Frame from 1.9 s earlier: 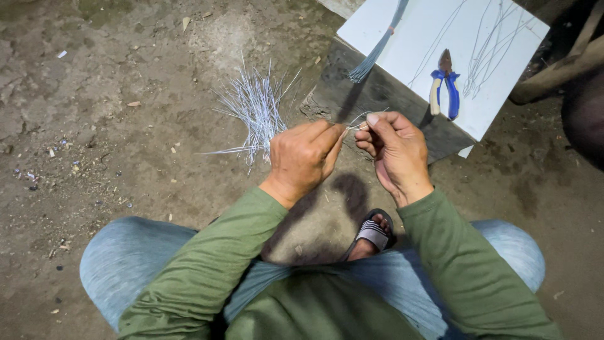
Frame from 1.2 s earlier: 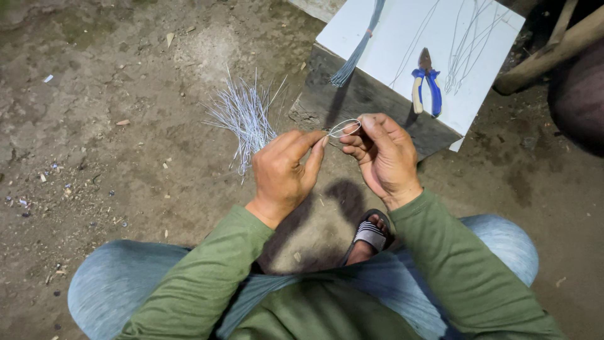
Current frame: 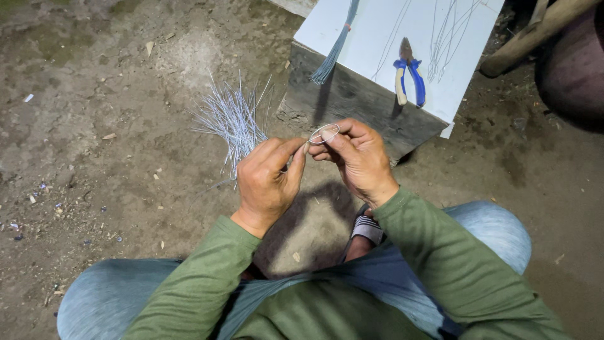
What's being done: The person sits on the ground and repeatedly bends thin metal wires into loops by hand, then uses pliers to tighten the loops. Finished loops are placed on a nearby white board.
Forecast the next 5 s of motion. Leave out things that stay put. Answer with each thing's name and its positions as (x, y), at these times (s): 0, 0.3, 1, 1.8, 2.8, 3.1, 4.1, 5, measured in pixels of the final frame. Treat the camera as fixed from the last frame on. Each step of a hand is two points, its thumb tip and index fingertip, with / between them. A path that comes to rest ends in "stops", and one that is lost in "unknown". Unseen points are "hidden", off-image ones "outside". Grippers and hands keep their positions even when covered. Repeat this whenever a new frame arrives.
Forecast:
thin looped wire strands: (319, 135) (322, 135) (319, 134) (296, 136) (314, 147) (308, 142) (319, 171) (316, 152)
left hand: (303, 149)/(302, 141) (305, 150)/(305, 140) (305, 148)/(305, 141) (290, 143)/(287, 139) (300, 156)/(302, 154) (292, 150)/(292, 145) (308, 176)/(307, 174) (302, 159)/(304, 159)
right hand: (330, 134)/(324, 134) (330, 135)/(324, 135) (329, 135)/(324, 135) (301, 155)/(301, 144) (315, 157)/(312, 157) (309, 156)/(308, 153) (319, 159)/(319, 163) (321, 154)/(314, 151)

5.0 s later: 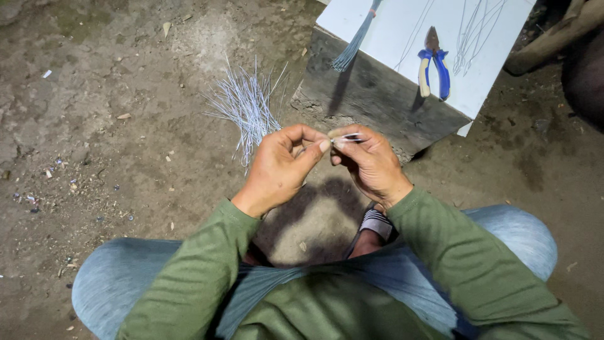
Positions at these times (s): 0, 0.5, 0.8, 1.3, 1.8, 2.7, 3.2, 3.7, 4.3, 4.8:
thin looped wire strands: (338, 140) (327, 142) (327, 142) (324, 151) (338, 166) (337, 159) (340, 167) (345, 166) (341, 163) (343, 177)
left hand: (324, 146)/(326, 146) (317, 152)/(314, 146) (316, 151)/(315, 144) (320, 160)/(313, 156) (327, 168)/(323, 161) (324, 166)/(323, 156) (324, 178)/(328, 168) (331, 173)/(327, 168) (332, 171)/(325, 167) (331, 186)/(326, 179)
right hand: (342, 143)/(335, 139) (333, 149)/(329, 151) (334, 151)/(330, 153) (332, 157)/(340, 149) (338, 156)/(338, 166) (347, 168)/(346, 147) (347, 174)/(348, 163) (350, 180)/(350, 166) (346, 165)/(351, 159) (347, 167)/(346, 178)

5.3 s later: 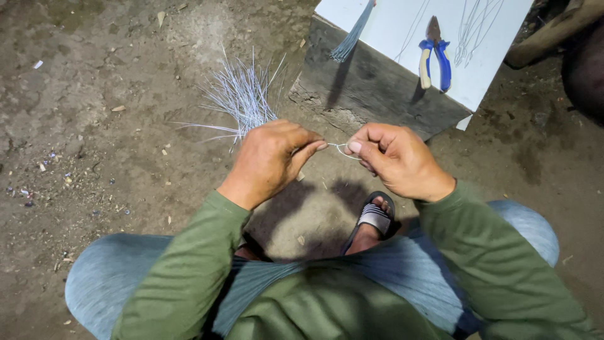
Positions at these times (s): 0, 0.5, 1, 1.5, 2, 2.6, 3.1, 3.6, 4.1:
blue and cream handled pliers: (434, 52) (434, 52) (423, 46) (422, 18) (295, 108) (271, 112) (287, 130) (294, 127) (275, 128)
thin looped wire strands: (338, 147) (304, 123) (287, 83) (263, 76) (259, 65) (256, 76) (278, 83) (286, 90) (275, 86)
left hand: (322, 146)/(317, 138) (323, 134)/(325, 134) (290, 123)/(289, 117) (258, 116)/(256, 106) (248, 104)/(247, 91) (247, 112)/(245, 96) (256, 113)/(262, 112) (263, 117)/(274, 122) (260, 117)/(269, 120)
right hand: (355, 145)/(352, 154) (331, 135)/(326, 134) (412, 74)/(442, 61) (443, 28)/(431, 36) (319, 128)/(324, 121) (300, 135)/(305, 126) (311, 152)/(310, 165) (312, 148)/(311, 147) (296, 152)/(295, 138)

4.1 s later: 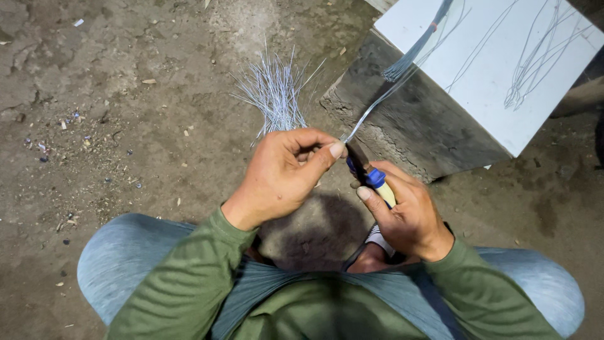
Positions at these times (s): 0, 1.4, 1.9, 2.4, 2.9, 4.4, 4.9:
blue and cream handled pliers: (370, 175) (389, 168) (381, 174) (380, 172) (376, 172) (439, 141) (506, 118)
thin looped wire strands: (363, 117) (382, 109) (383, 111) (381, 114) (379, 113) (368, 109) (356, 134)
left hand: (340, 149)/(344, 152) (358, 154)/(349, 133) (349, 157)/(350, 136) (351, 150)/(351, 142) (345, 144)/(348, 139) (331, 145)/(343, 138) (341, 153)/(350, 157)
right hand: (361, 191)/(362, 174) (382, 186)/(385, 176) (373, 194)/(369, 174) (373, 189)/(378, 180) (369, 192)/(363, 180) (438, 155)/(455, 155) (505, 137)/(524, 134)

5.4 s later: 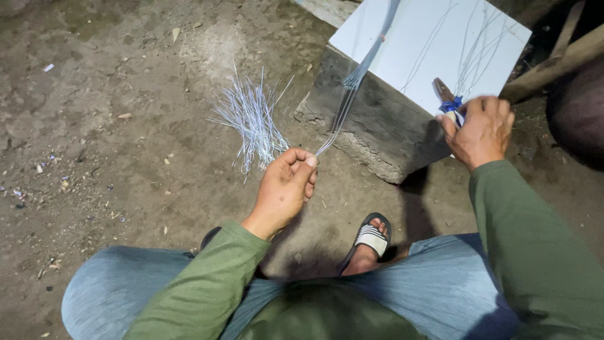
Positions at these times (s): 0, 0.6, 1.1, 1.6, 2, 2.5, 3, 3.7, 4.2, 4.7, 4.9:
blue and cream handled pliers: (449, 103) (461, 113) stops
thin looped wire strands: (333, 137) (340, 183) (340, 172) (251, 125) hidden hidden hidden hidden hidden hidden hidden
thin looped wire: hidden hidden hidden hidden hidden (500, 97) (442, 105) (364, 142) (362, 139) (356, 146) (355, 147)
long thin wire strand: (427, 45) (427, 45) (427, 45) (427, 45) (427, 45) (427, 45) (427, 45) (427, 45) (451, 34) (445, 38) (436, 43)
left hand: (316, 161)/(317, 165) (334, 188)/(332, 193) (328, 177)/(325, 181) (255, 127)/(258, 133) (276, 157)/(256, 137) (295, 159)/(286, 132) (337, 159)/(342, 132) (345, 164)/(351, 144) (341, 162)/(349, 146) (338, 168)/(343, 152) (335, 168)/(340, 152)
right hand: (438, 116)/(460, 109) (360, 192)/(343, 177) (373, 173)/(351, 158) (497, 91)/(500, 81) (482, 99)/(483, 98) (503, 89)/(502, 90) (429, 116)/(432, 114) (428, 87)/(422, 77) (428, 84)/(424, 77) (421, 103)/(420, 90) (407, 112)/(408, 93)

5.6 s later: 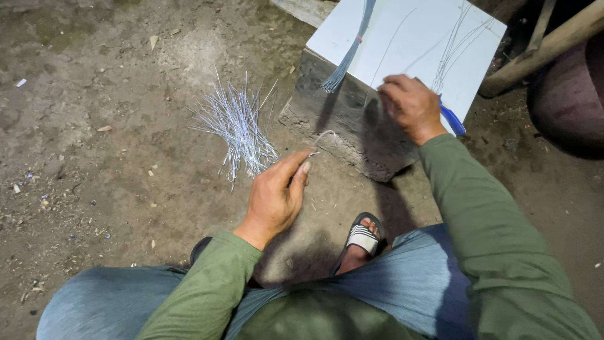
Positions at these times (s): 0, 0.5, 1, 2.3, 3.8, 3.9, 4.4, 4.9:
thin looped wire: (323, 142) (294, 119) (307, 146) (308, 161) (325, 162) (325, 164) (322, 160) (300, 168)
long thin wire strand: (417, 59) (348, 123) (283, 169) (266, 193) (312, 177) (312, 179) (313, 173) (288, 184)
left hand: (306, 166)/(310, 149) (286, 152)/(288, 136) (289, 170)/(293, 151) (271, 186)/(274, 171) (305, 178)/(304, 169) (305, 179)/(305, 168) (304, 173)/(307, 168) (297, 171)/(294, 166)
right hand: (384, 93)/(384, 89) (391, 119)/(385, 111) (316, 154)/(314, 151) (351, 135)/(350, 140) (339, 154)/(334, 157) (339, 155)/(334, 158) (336, 160)/(334, 159) (306, 188)/(306, 181)

